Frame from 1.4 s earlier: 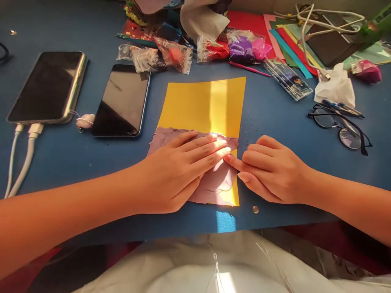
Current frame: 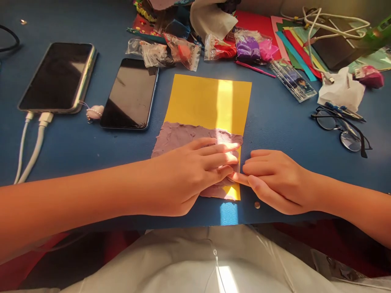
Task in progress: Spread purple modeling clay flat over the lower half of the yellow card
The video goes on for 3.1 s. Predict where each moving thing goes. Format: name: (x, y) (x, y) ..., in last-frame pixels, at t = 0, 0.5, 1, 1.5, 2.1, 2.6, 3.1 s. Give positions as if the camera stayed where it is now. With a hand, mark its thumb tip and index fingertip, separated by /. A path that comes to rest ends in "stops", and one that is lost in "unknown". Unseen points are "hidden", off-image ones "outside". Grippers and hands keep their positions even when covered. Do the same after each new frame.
left hand: (210, 179)/(236, 182) (210, 181)/(235, 186) (206, 179)/(230, 189) (208, 179)/(243, 188) (209, 178)/(238, 176) (208, 180)/(235, 177) (207, 180)/(242, 179)
right hand: (250, 177)/(250, 195) (249, 185)/(248, 201) (247, 192)/(250, 209) (255, 196)/(250, 212) (247, 205)/(226, 190) (244, 212)/(231, 206) (250, 207)/(263, 224)

